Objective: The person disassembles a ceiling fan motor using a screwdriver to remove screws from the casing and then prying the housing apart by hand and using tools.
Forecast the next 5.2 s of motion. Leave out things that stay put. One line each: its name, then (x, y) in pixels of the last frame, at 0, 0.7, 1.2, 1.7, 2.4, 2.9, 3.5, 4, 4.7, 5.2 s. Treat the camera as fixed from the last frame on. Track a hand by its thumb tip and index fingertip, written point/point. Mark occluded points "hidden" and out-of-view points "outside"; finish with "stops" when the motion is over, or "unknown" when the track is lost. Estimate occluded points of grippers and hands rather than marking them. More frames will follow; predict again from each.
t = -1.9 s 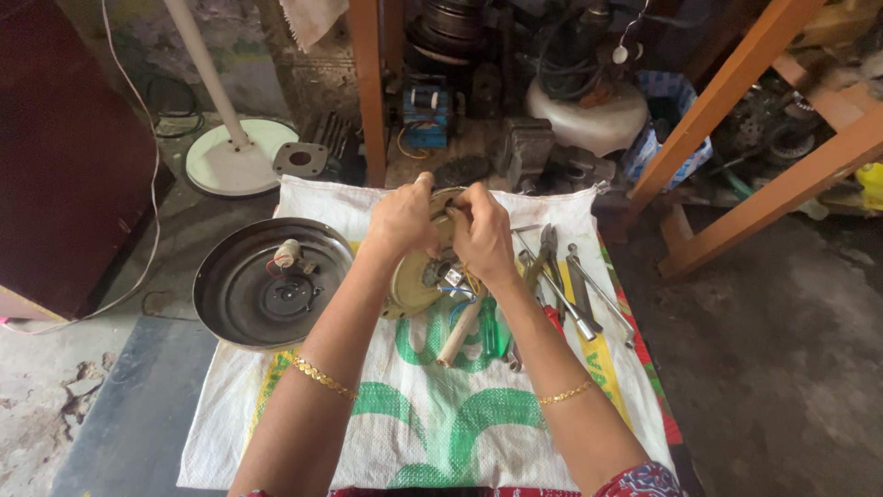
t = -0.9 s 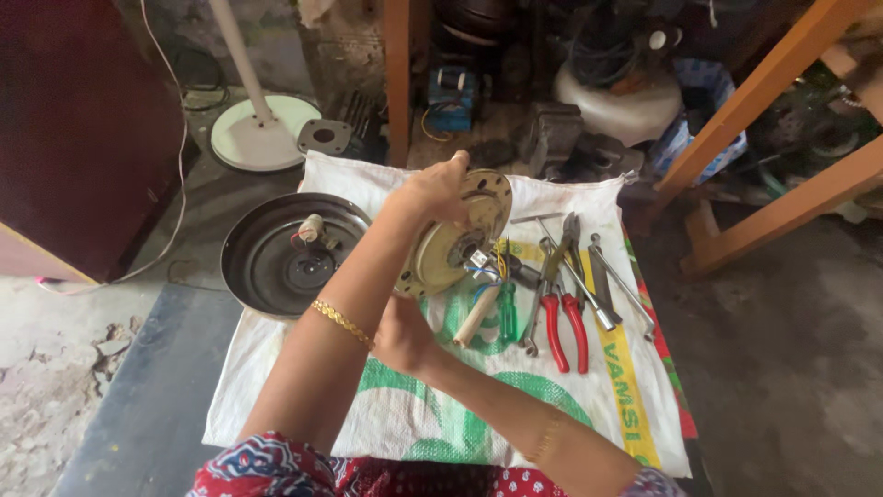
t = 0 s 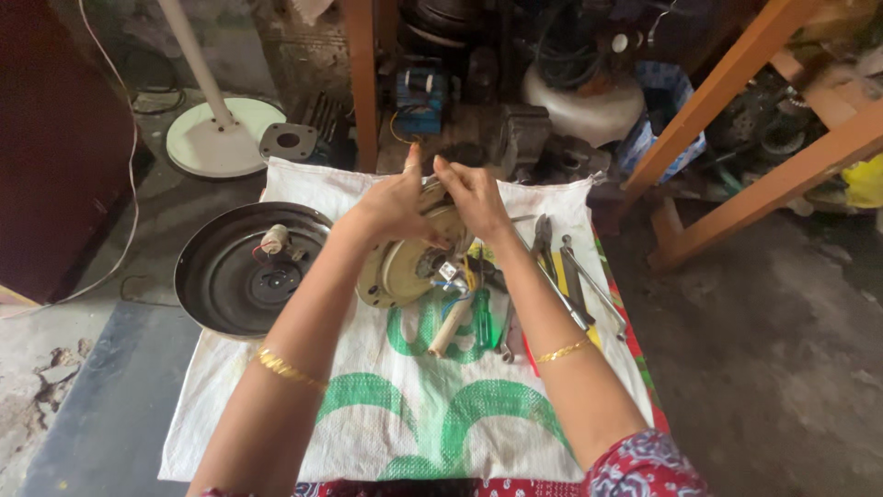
beige ceiling fan motor: (414, 254) (423, 236) (420, 239) (418, 242) (418, 235) (420, 238) (432, 239) (428, 245) (437, 240) (434, 238)
green-handled screwdriver: (483, 306) (483, 306) (483, 306) (483, 306) (483, 306) (483, 306) (483, 306) (483, 306) (501, 289) (522, 269)
left hand: (437, 246)/(404, 144) (418, 265)/(392, 230) (413, 260)/(381, 227) (422, 242)/(377, 222) (413, 246)/(381, 197) (408, 251)/(399, 188) (433, 261)/(392, 208) (428, 251)/(398, 199) (436, 245)/(412, 180) (434, 243)/(428, 173)
right hand: (438, 164)/(444, 188) (464, 168)/(453, 175) (460, 181)/(454, 189) (468, 199)/(447, 205) (468, 320)/(490, 285) (499, 196)/(480, 197) (490, 195)/(476, 201) (482, 206)/(455, 207) (457, 336)/(489, 298) (529, 280)/(530, 261)

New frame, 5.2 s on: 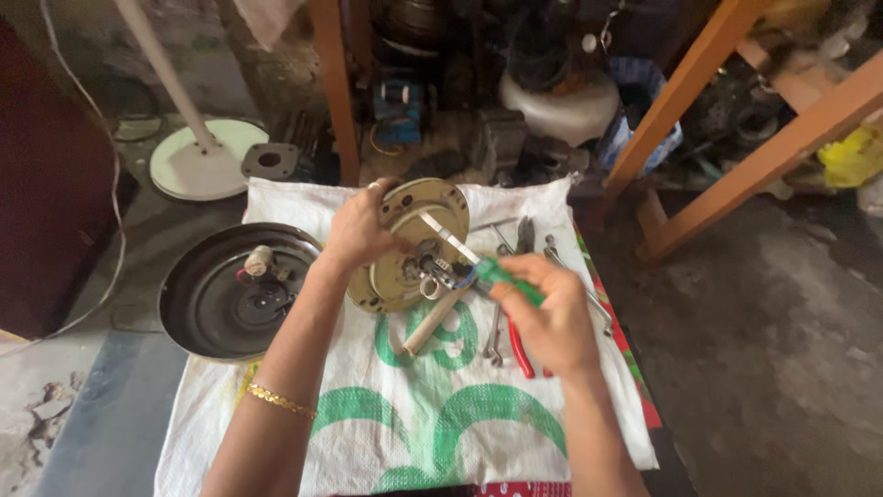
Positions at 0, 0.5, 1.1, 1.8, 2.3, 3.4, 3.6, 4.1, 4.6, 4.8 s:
green-handled screwdriver: (490, 272) (469, 252) (462, 250) (461, 252) (460, 250) (471, 237) (473, 236) (465, 238) (462, 236) (470, 230)
right hand: (498, 281)/(500, 263) (475, 267)/(476, 252) (469, 263)/(472, 249) (469, 264)/(471, 251) (469, 262)/(468, 251) (488, 247)/(475, 232) (485, 242)/(476, 230) (473, 252)/(467, 227) (467, 245)/(461, 236) (474, 244)/(465, 227)

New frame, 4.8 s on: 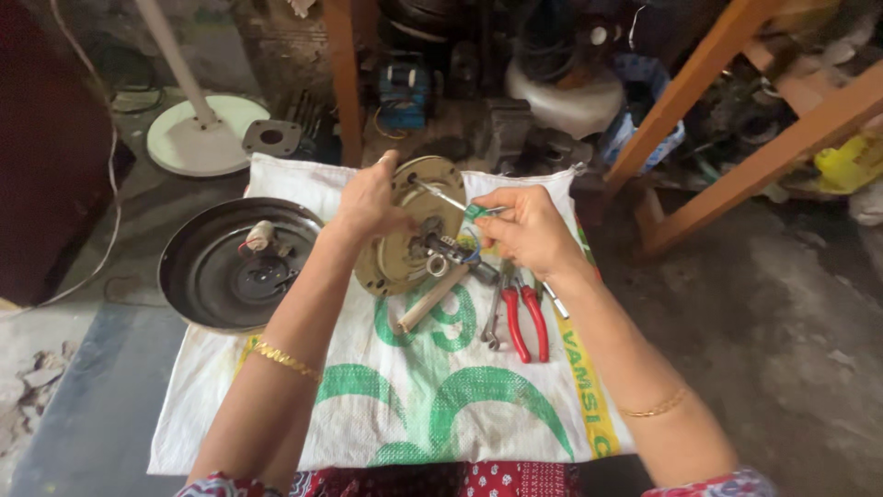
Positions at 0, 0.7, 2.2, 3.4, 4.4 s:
green-handled screwdriver: (475, 211) (471, 206) (474, 201) (475, 202) (467, 192)
right hand: (480, 222)/(471, 206) (477, 212)/(485, 217) (474, 213)/(491, 204) (476, 205)/(498, 206) (471, 192)/(492, 187)

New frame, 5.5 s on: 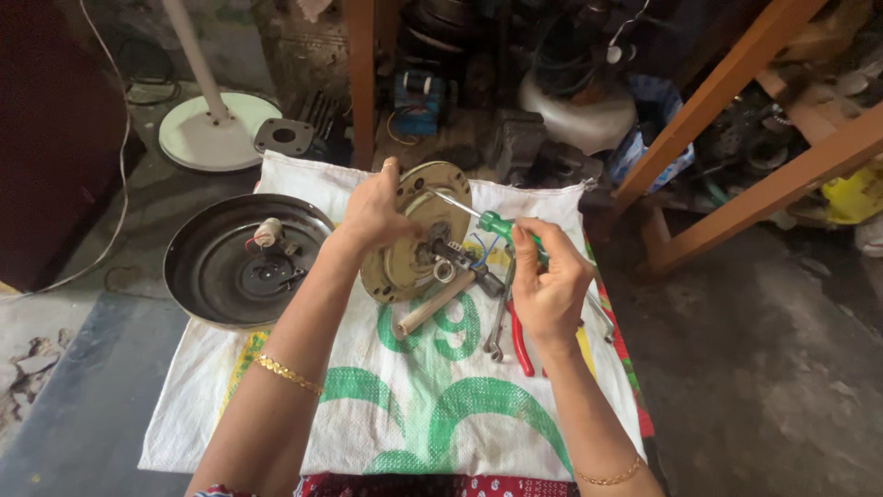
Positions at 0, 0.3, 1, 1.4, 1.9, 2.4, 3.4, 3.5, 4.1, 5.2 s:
right hand: (519, 225)/(523, 221) (512, 233)/(516, 229) (512, 233)/(515, 231) (510, 233)/(513, 233) (510, 231)/(514, 229) (518, 235)/(522, 235) (512, 241)/(519, 236) (511, 241)/(517, 238) (512, 234)/(514, 239) (500, 221)/(513, 212)

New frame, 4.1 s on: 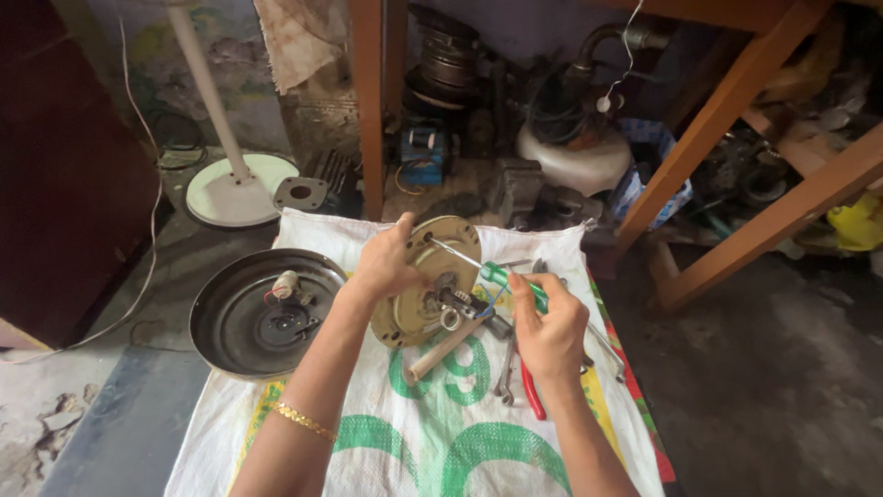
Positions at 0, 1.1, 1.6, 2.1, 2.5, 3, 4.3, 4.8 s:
right hand: (513, 278)/(516, 283) (500, 268)/(511, 260) (500, 275)/(507, 258) (491, 279)/(499, 266) (501, 272)/(512, 266) (502, 276)/(516, 278) (522, 279)/(525, 277) (527, 284)/(527, 286)

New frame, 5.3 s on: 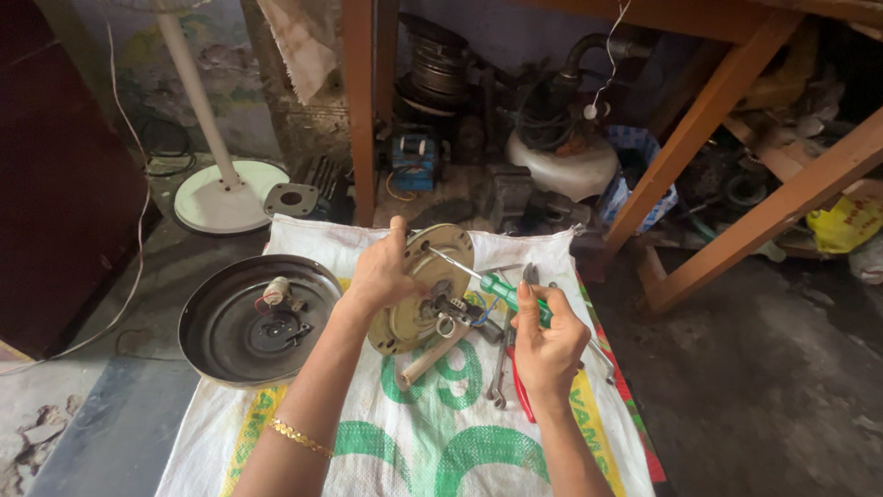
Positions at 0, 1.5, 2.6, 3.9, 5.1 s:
right hand: (522, 287)/(520, 294) (519, 289)/(514, 298) (486, 290)/(514, 274) (498, 290)/(507, 274) (496, 296)/(510, 269)

